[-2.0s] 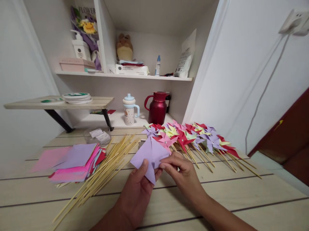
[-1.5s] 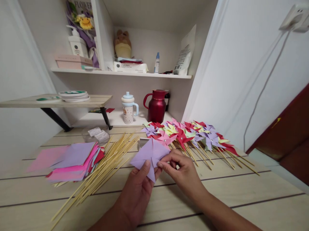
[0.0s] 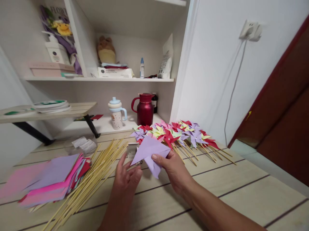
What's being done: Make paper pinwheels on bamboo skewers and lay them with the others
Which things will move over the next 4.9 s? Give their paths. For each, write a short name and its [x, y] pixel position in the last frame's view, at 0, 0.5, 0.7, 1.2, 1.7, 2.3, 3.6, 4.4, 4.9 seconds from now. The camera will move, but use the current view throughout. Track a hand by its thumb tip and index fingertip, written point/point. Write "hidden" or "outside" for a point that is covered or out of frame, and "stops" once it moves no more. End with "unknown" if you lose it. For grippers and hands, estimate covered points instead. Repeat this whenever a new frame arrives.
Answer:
lavender paper pinwheel: [151, 154] [146, 163] [145, 163] [143, 165] [145, 164] [143, 166] [132, 164] [136, 163] [139, 164]
left hand: [141, 167]/[128, 154] [147, 169]/[148, 168] [145, 169]/[146, 174] [146, 171]/[145, 173] [146, 172]/[145, 170] [144, 169]/[148, 166] [131, 165]/[136, 168] [137, 168]/[139, 171] [141, 169]/[141, 172]
right hand: [153, 157]/[153, 152] [147, 164]/[147, 158] [150, 162]/[148, 157] [147, 164]/[144, 161] [148, 163]/[146, 162] [145, 167]/[143, 163] [143, 175]/[139, 173] [143, 172]/[148, 178] [144, 170]/[152, 178]

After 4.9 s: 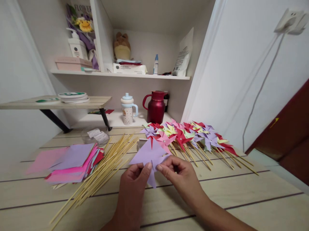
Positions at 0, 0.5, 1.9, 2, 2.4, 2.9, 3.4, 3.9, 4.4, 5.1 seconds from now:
lavender paper pinwheel: [152, 158] [151, 160] [164, 158] [165, 155] [164, 156] [160, 159] [157, 159] [156, 161] [156, 163] [157, 165]
left hand: [154, 163]/[154, 167] [155, 163]/[153, 168] [142, 160]/[137, 148] [142, 159]/[133, 147] [158, 164]/[157, 160] [162, 165]/[161, 160] [156, 164]/[155, 160] [156, 164]/[155, 161] [158, 166]/[157, 166] [158, 165]/[159, 167]
right hand: [157, 166]/[164, 174] [158, 165]/[161, 167] [164, 159]/[161, 154] [166, 154]/[163, 149] [166, 156]/[163, 150] [162, 159]/[159, 153] [160, 162]/[157, 153] [163, 157]/[158, 154] [159, 164]/[155, 157] [160, 162]/[156, 156]

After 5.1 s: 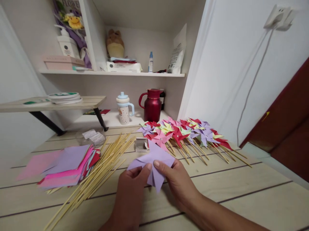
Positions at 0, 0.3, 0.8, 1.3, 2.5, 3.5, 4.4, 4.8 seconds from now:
lavender paper pinwheel: [154, 163] [142, 155] [136, 153] [145, 158] [145, 158] [147, 160] stops
left hand: [154, 163]/[156, 166] [141, 155]/[146, 158] [135, 153]/[141, 154] [145, 160]/[148, 167] [146, 160]/[151, 164] [148, 161]/[152, 164] [150, 162]/[153, 164] [147, 160]/[150, 166]
right hand: [156, 160]/[152, 155] [159, 158]/[160, 142] [155, 167]/[151, 151] [153, 170]/[151, 170] [154, 164]/[155, 163] [154, 165]/[159, 171] [155, 166]/[160, 173] [153, 163]/[156, 164]

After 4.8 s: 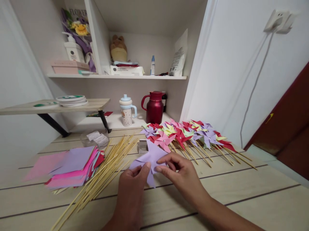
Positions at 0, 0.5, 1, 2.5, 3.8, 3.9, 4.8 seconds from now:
lavender paper pinwheel: [152, 161] [153, 161] [155, 161] [168, 157] [161, 165] [160, 165] [155, 164]
left hand: [152, 162]/[155, 167] [155, 163]/[155, 170] [157, 163]/[157, 174] [145, 161]/[138, 148] [158, 164]/[154, 161] [159, 165]/[156, 163] [152, 162]/[153, 161]
right hand: [158, 165]/[160, 166] [166, 164]/[170, 165] [160, 171]/[163, 143] [169, 157]/[165, 154] [160, 165]/[158, 159] [160, 166]/[158, 161] [164, 157]/[159, 157]

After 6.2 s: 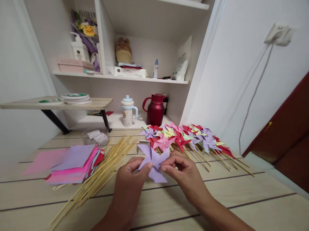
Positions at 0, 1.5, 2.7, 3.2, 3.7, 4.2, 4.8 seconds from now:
lavender paper pinwheel: [154, 162] [156, 165] [156, 166] [156, 164] [163, 168] [164, 162] [164, 159]
left hand: [153, 163]/[153, 165] [155, 166]/[154, 173] [155, 167]/[154, 174] [155, 166]/[155, 168] [158, 170]/[160, 173] [147, 155]/[134, 139] [159, 159]/[155, 158]
right hand: [159, 166]/[164, 170] [161, 166]/[166, 173] [161, 167]/[166, 176] [170, 157]/[171, 139] [161, 175]/[165, 173] [164, 163]/[167, 165] [167, 161]/[166, 160]

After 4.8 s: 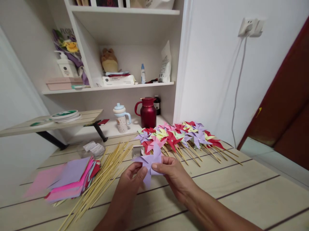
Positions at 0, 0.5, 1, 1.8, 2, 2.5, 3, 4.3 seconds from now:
lavender paper pinwheel: [151, 164] [148, 166] [147, 167] [140, 165] [139, 166] [143, 168] [147, 170] [149, 167]
left hand: [146, 165]/[146, 163] [148, 168]/[149, 165] [149, 170]/[148, 174] [139, 166]/[141, 166] [139, 166]/[141, 165] [145, 169]/[145, 172] [146, 172]/[147, 174] [148, 171]/[150, 169]
right hand: [153, 166]/[152, 165] [149, 169]/[151, 168] [148, 171]/[150, 169] [153, 158]/[147, 163] [155, 156]/[148, 162] [149, 165]/[147, 161] [147, 170]/[147, 171] [149, 166]/[150, 168]

